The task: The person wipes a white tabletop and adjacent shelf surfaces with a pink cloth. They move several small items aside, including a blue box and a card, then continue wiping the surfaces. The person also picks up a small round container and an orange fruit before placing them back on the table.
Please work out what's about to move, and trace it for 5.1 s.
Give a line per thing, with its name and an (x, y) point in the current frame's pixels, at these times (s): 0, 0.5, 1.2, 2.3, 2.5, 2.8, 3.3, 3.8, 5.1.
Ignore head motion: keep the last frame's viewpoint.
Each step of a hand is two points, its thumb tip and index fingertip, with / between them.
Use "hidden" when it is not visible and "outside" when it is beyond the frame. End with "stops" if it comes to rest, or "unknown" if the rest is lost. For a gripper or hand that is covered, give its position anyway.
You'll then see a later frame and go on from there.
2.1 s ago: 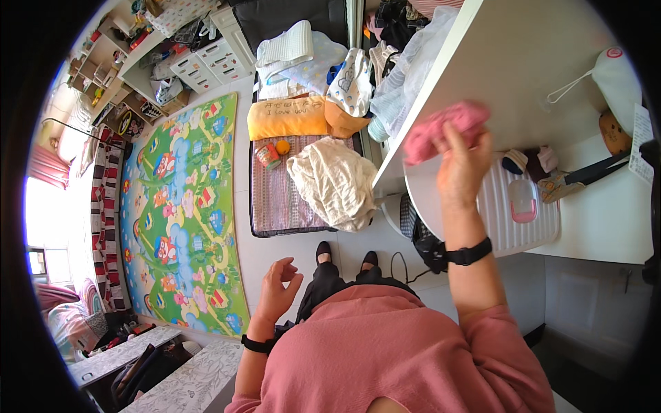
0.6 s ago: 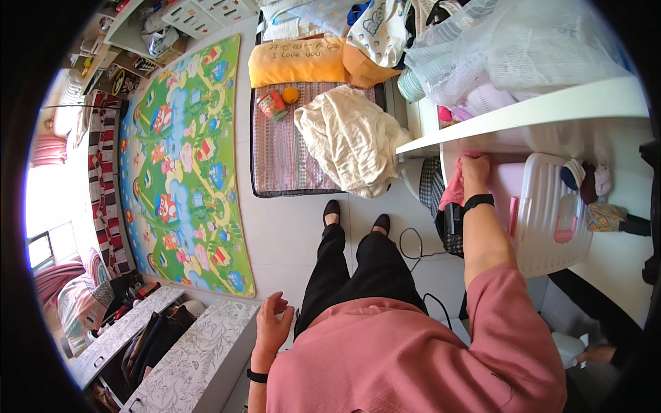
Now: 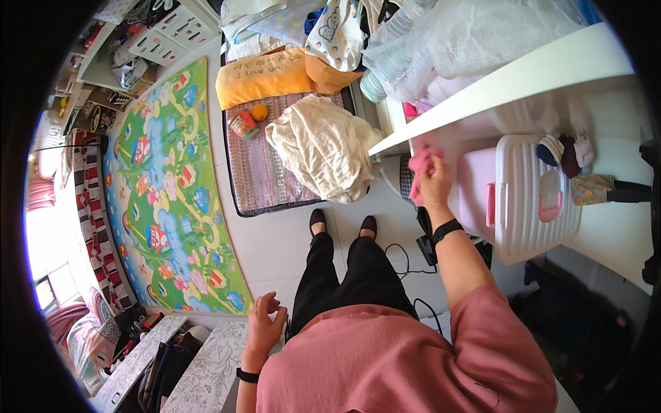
pink cloth: (421, 170) (408, 180) (446, 221) (416, 287) (409, 284) (450, 291) (539, 174) (538, 181) (443, 163)
left hand: (283, 309)/(275, 294) (284, 310)/(275, 296) (294, 321)/(287, 307) (373, 300)/(376, 286) (396, 299)/(405, 281) (440, 327)/(443, 302) (412, 327)/(412, 316) (386, 335)/(383, 325) (326, 347)/(323, 343)
right hand: (422, 168)/(428, 154) (412, 186)/(404, 180) (438, 230)/(436, 226) (435, 294)/(439, 295) (410, 310)/(414, 293) (439, 309)/(449, 288) (541, 191)/(541, 172) (541, 191)/(542, 180) (438, 172)/(453, 157)

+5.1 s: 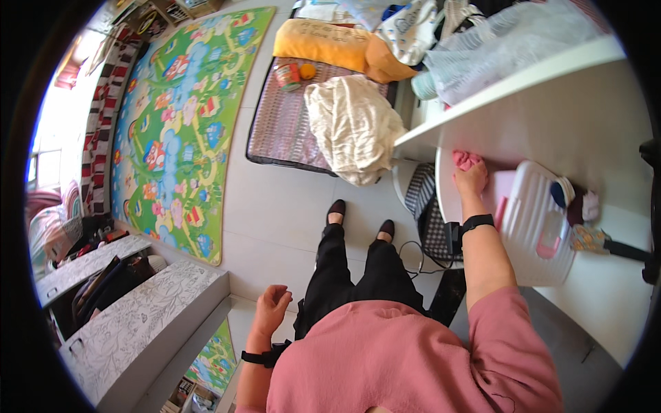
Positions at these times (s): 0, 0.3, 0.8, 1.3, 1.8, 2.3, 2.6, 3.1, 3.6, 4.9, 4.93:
pink cloth: (466, 160) (449, 162) (441, 170) (264, 233) (190, 234) (182, 173) (191, 157) (218, 108) (221, 105) (113, 161) (110, 163)
red instant noodle cup: (288, 75) (288, 75) (288, 75) (288, 75) (288, 75) (288, 75) (282, 77) (281, 86) (236, 109) (123, 152) (119, 154)
orange fruit: (307, 71) (307, 71) (307, 71) (307, 71) (307, 71) (307, 71) (307, 71) (307, 71) (307, 71) (137, 117) (132, 123)
left hand: (288, 294)/(286, 290) (292, 308)/(289, 304) (291, 325)/(288, 321) (228, 279)/(220, 258) (182, 212)/(186, 212) (185, 167)/(180, 170) (196, 153)/(191, 157) (224, 100)/(225, 101) (221, 92)/(227, 102) (107, 151)/(120, 148) (104, 153)/(117, 150)
right hand: (459, 165)/(476, 159) (447, 167)/(455, 161) (451, 176)/(453, 164) (262, 235)/(260, 218) (188, 200)/(191, 205) (274, 55)/(290, 69) (277, 57)/(290, 69) (273, 82)/(280, 80) (247, 78)/(249, 83) (130, 106)/(136, 110) (125, 111)/(131, 116)

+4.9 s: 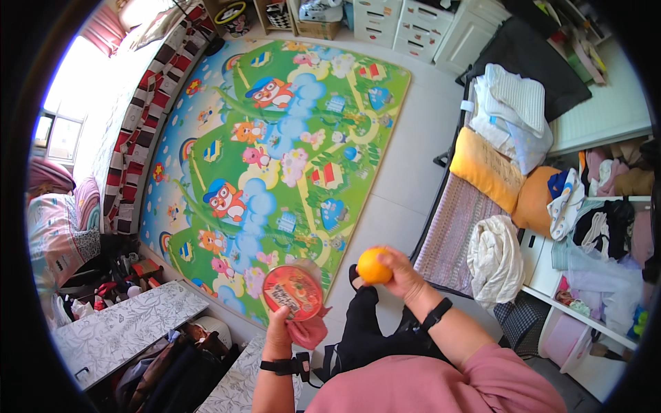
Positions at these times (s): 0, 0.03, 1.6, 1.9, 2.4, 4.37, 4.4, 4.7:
pink cloth: (307, 330) (294, 331) outside outside outside outside stops
red instant noodle cup: (293, 291) (282, 291) outside outside outside outside stops
orange fruit: (375, 266) (364, 274) outside outside outside outside stops
left hand: (280, 307)/(295, 291) (268, 309)/(285, 292) outside outside outside outside stops
right hand: (381, 254)/(370, 251) (368, 262)/(359, 259) outside outside outside outside outside outside

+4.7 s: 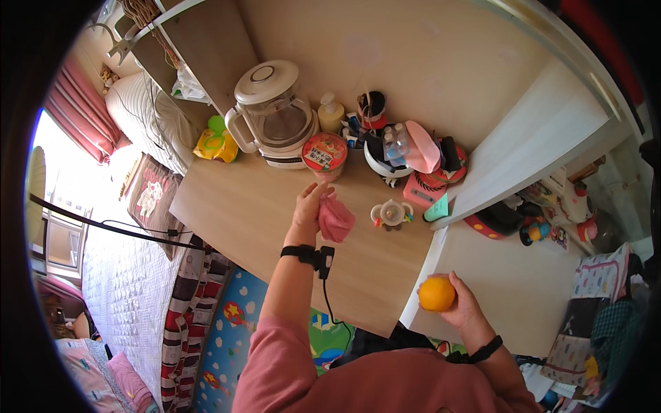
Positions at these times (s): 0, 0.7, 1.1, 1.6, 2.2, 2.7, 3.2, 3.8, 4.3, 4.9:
pink cloth: (335, 218) (302, 354) (303, 373) (305, 378) (302, 359) (373, 354) (473, 346) (499, 253) (462, 236) (476, 337)
orange fruit: (437, 293) (342, 221) (316, 172) (295, 187) (302, 285) (382, 315) (476, 318) (409, 362) (347, 356) (386, 337)
left hand: (321, 178)/(321, 180) (286, 329)/(289, 322) (286, 350)/(287, 343) (293, 358)/(292, 350) (302, 342)/(286, 319) (391, 336)/(377, 289) (477, 332)/(473, 308) (410, 372)/(400, 348) (347, 365)/(340, 345) (386, 345)/(378, 324)
right hand: (450, 270)/(431, 276) (350, 220)/(347, 212) (312, 188)/(323, 154) (297, 201)/(296, 167) (321, 299)/(304, 288) (380, 340)/(393, 292) (464, 356)/(477, 318) (492, 263)/(505, 247) (466, 243)/(470, 227) (481, 337)/(482, 340)

